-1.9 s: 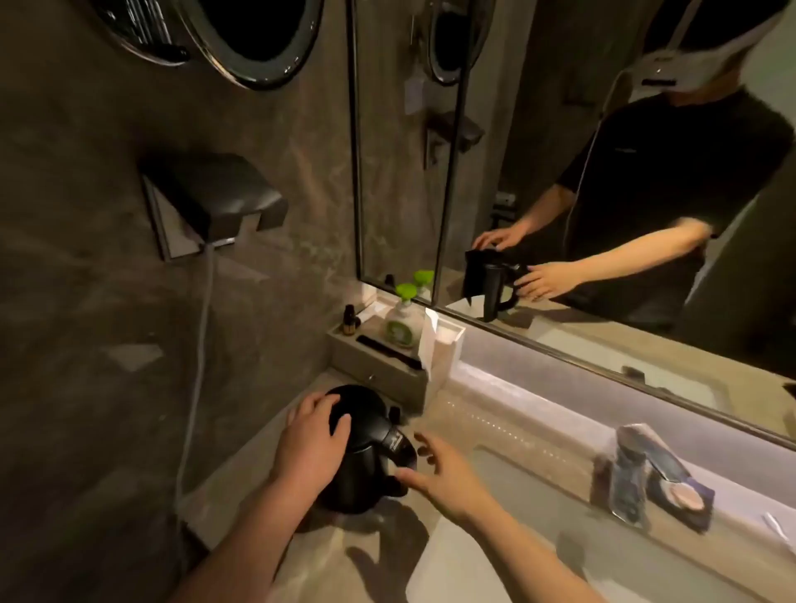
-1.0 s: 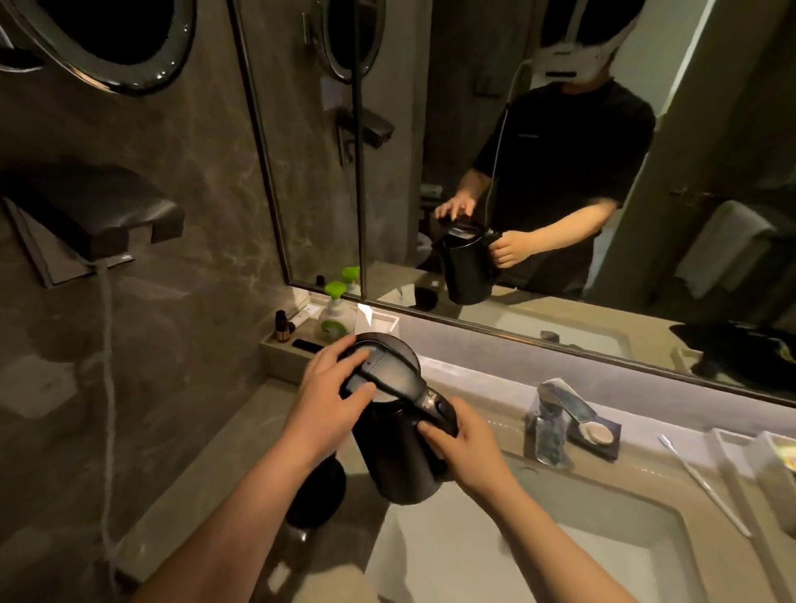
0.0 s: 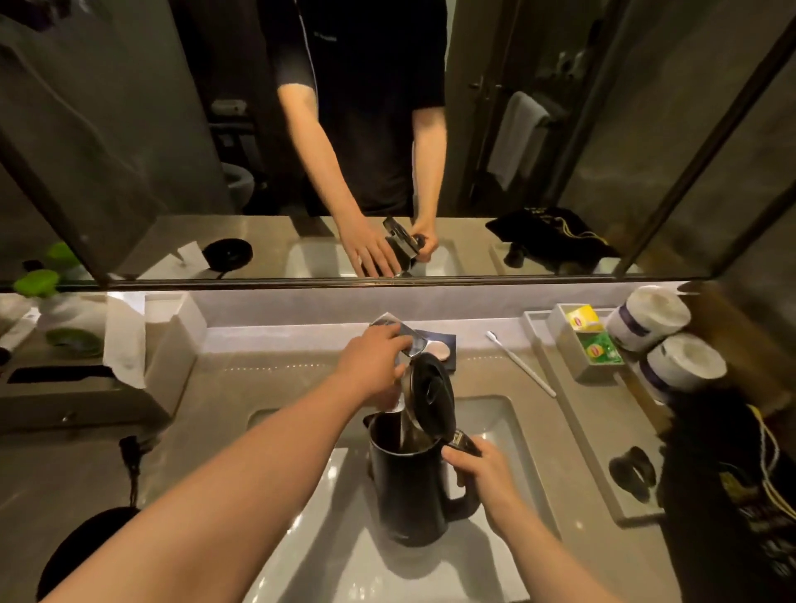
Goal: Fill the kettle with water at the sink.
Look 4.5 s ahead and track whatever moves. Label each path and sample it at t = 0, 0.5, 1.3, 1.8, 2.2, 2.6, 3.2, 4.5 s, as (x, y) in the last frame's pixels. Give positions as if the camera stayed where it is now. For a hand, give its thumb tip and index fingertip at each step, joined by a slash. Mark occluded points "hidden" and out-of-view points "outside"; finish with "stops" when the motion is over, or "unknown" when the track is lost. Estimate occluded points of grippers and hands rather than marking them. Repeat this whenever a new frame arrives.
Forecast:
black electric kettle with hinged lid: (409, 472) (407, 460) (401, 452) (399, 454) stops
left hand: (402, 368)/(410, 341) (407, 340)/(404, 336) (387, 360)/(399, 326) (385, 358)/(396, 325) (381, 360)/(395, 326) (382, 364)/(395, 326) (383, 366)/(396, 325) (381, 373)/(396, 325)
right hand: (441, 457)/(453, 461) (439, 439)/(449, 446) (432, 432)/(439, 434) (430, 433)/(437, 436) (430, 433)/(435, 435) (429, 435)/(434, 439) stops

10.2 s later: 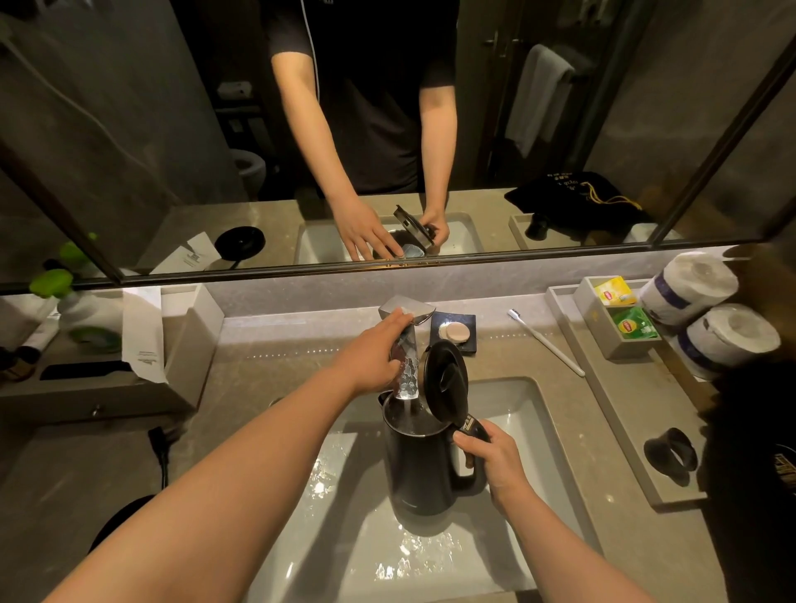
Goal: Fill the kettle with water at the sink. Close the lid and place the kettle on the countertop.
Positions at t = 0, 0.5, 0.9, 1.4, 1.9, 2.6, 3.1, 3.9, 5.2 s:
black electric kettle with hinged lid: (420, 453) (423, 454) (424, 452) (424, 452) (426, 452) (466, 481) (484, 473) (358, 510) (31, 578)
left hand: (395, 362)/(410, 310) (398, 355)/(410, 309) (389, 350)/(414, 310) (388, 351)/(416, 311) (395, 364)/(425, 331) (459, 395)/(467, 369) (430, 404)/(443, 376) (284, 456)/(308, 440) outside
right hand: (454, 437)/(460, 440) (455, 437)/(459, 439) (456, 436)/(461, 436) (458, 438)/(463, 438) (458, 438)/(463, 439) (503, 475)/(510, 472) (544, 467)/(543, 457) (420, 489)/(420, 463) (105, 527)/(91, 517)

